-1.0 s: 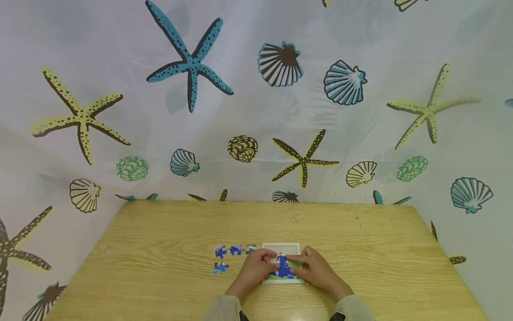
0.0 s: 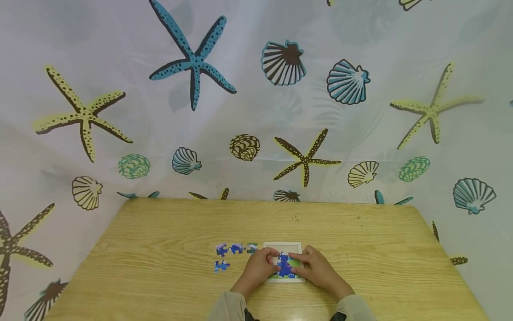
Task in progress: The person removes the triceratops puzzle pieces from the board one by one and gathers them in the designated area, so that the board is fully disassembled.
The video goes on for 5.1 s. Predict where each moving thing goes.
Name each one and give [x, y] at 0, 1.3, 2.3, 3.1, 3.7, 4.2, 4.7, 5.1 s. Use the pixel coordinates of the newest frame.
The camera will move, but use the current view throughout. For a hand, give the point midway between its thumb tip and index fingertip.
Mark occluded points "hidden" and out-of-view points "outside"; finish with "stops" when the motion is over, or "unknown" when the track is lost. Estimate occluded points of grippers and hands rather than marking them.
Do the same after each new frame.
dark blue puzzle piece: [285, 260] [283, 260] [275, 260] [245, 259] [241, 264] stops
left hand: [265, 251] [264, 247] [257, 246] [230, 247] [226, 249] [224, 248] [252, 247] [268, 249]

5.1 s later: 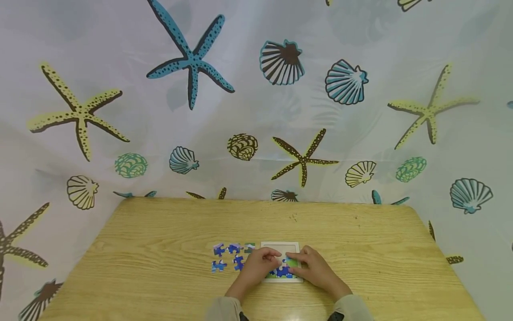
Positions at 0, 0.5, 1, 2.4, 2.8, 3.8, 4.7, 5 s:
light blue and green puzzle piece: [292, 262] [292, 262] [291, 262] [292, 261] [293, 261] [267, 256] [254, 263] [254, 264]
left hand: [266, 249] [271, 251] [272, 251] [270, 248] [271, 247] [249, 242] [237, 248] [235, 247]

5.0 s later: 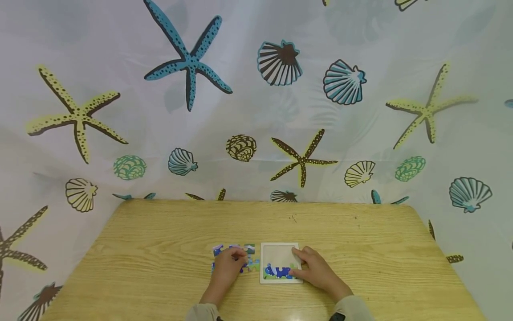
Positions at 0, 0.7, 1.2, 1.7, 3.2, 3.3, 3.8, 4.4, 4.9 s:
blue and green corner puzzle piece: [269, 271] [269, 271] [269, 271] [269, 271] [270, 270] [269, 270] [268, 270] [262, 272] [220, 276]
left hand: [235, 248] [224, 257] [238, 253] [256, 259] [257, 259] [257, 259] [258, 259] [249, 253] [211, 257]

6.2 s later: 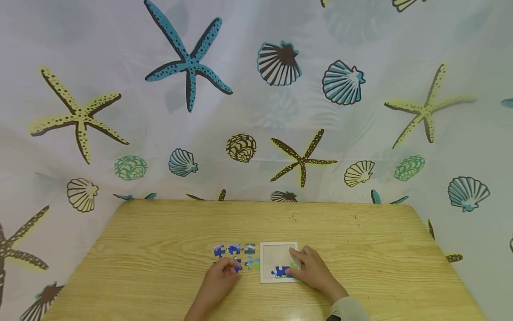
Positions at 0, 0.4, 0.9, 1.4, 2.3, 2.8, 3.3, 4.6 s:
dark blue puzzle piece with green edge: [280, 271] [280, 271] [280, 271] [281, 271] [280, 272] [282, 272] [278, 269] [235, 284]
left hand: [230, 259] [260, 257] [263, 259] [263, 260] [264, 261] [262, 259] [258, 254] [220, 265]

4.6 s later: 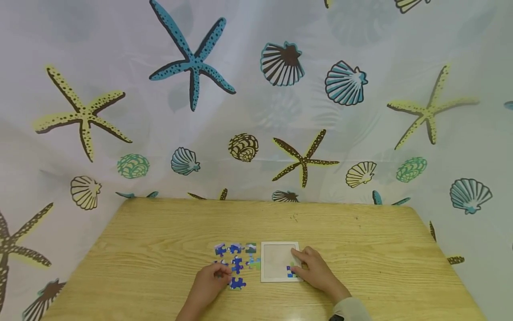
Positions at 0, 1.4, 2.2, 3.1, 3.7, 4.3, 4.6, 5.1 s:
green and blue corner puzzle piece: [291, 271] [291, 271] [292, 269] [292, 270] [293, 270] [293, 271] [275, 272] [250, 280]
left hand: [221, 264] [269, 259] [276, 259] [276, 260] [276, 259] [275, 256] [260, 256] [239, 262]

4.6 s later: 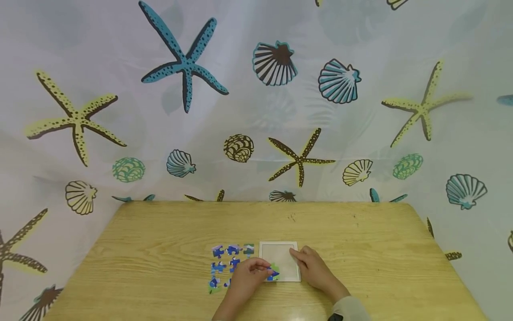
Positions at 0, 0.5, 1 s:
green and blue corner puzzle piece: [273, 273] [248, 281] [251, 283]
left hand: [258, 257] [237, 264] [239, 266]

